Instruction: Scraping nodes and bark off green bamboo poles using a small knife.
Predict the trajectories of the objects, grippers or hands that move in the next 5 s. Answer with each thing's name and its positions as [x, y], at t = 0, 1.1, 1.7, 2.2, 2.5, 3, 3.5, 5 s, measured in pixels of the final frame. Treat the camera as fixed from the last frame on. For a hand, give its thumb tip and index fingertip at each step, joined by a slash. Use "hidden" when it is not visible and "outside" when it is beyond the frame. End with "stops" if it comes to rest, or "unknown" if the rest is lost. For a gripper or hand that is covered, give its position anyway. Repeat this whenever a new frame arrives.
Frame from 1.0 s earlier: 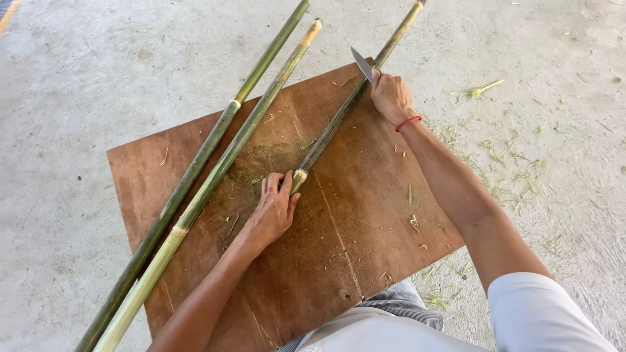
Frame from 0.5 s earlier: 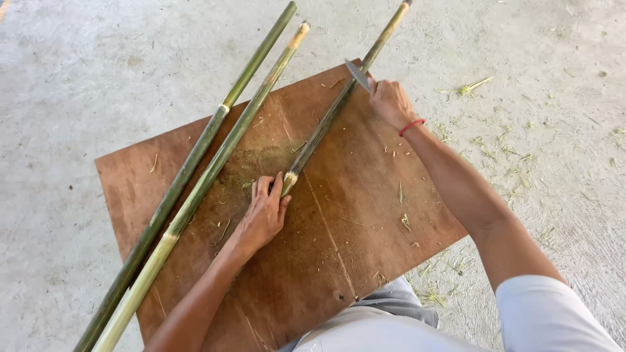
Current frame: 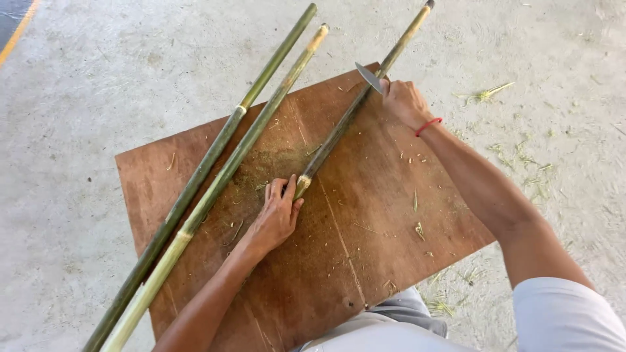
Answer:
small knife: [376, 84] [384, 76] [343, 107] [344, 101] [361, 101] [384, 83] [382, 91] [378, 97]
green bamboo pole: [304, 182] [311, 188] [310, 189] [308, 189] [309, 193] [309, 199] [310, 200] [297, 210]
left hand: [300, 198]/[291, 177] [302, 218]/[293, 217] [303, 220]/[289, 222] [306, 221]/[293, 232] [303, 222]/[286, 225] [299, 224]/[288, 229] [304, 227]/[293, 235] [289, 235]/[273, 242]
right hand: [379, 78]/[386, 101] [389, 74]/[393, 98] [362, 101]/[367, 117] [357, 100]/[369, 122] [372, 95]/[382, 117] [390, 81]/[395, 102] [388, 91]/[393, 117] [380, 99]/[381, 124]

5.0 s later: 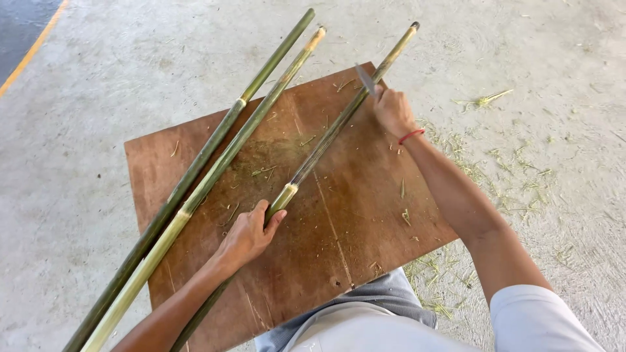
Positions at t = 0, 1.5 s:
left hand: [284, 211]/[269, 219] [292, 221]/[282, 227]

